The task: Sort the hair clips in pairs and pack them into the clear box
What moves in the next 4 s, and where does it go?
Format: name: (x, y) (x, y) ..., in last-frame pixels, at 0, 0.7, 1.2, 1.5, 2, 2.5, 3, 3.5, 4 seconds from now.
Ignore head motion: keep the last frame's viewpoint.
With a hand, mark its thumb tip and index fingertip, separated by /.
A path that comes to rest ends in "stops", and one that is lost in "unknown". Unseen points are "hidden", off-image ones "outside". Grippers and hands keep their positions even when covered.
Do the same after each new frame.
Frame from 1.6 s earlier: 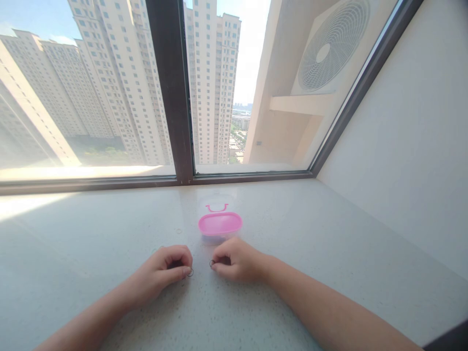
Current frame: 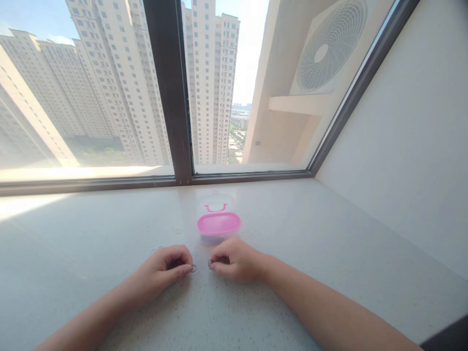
right hand: (214, 269)/(222, 274) (213, 268)/(216, 275) (213, 266)/(212, 274) (213, 265)/(213, 273) (214, 267)/(215, 274) (214, 269)/(222, 274) (215, 270)/(219, 275) (216, 273)/(215, 275) (215, 274)/(214, 275)

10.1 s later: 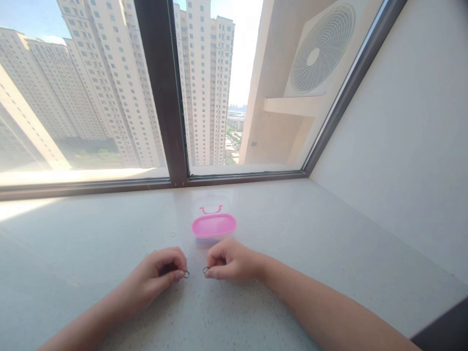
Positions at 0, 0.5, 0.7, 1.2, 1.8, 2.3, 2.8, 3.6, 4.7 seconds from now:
small black hair tie: (205, 271) (206, 271) (206, 270) (207, 270) (207, 270) (207, 261) stops
right hand: (206, 281)/(216, 277) (207, 282)/(217, 277) (207, 281)/(217, 277) (207, 281)/(218, 277) (208, 279)/(218, 277) (207, 271)/(217, 269) stops

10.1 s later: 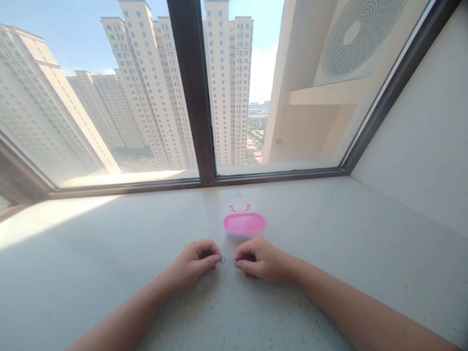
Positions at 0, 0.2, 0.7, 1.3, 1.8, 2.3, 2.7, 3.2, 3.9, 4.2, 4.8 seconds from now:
small black hair tie: (222, 259) (222, 259) (223, 255) (230, 256) (232, 258) (232, 260) (229, 255) (228, 255) (228, 256) stops
small black hair tie: (235, 261) (236, 262) (235, 260) (234, 254) (234, 258) (234, 260) (230, 255) (229, 255) (229, 256) (229, 257) (228, 260)
left hand: (223, 258)/(219, 263) (224, 256)/(219, 262) (223, 253)/(221, 259) (228, 257)/(231, 261) (228, 264)/(233, 267) (229, 263)/(234, 266) (224, 258)/(228, 261) stops
right hand: (239, 268)/(241, 273) (239, 267)/(241, 273) (237, 265)/(239, 270) (235, 258)/(231, 266) (230, 261)/(231, 268) (237, 265)/(230, 272) (235, 263)/(220, 256) (229, 260)/(224, 255) (230, 261)/(231, 260) (227, 264)/(230, 259) (228, 272)/(230, 258)

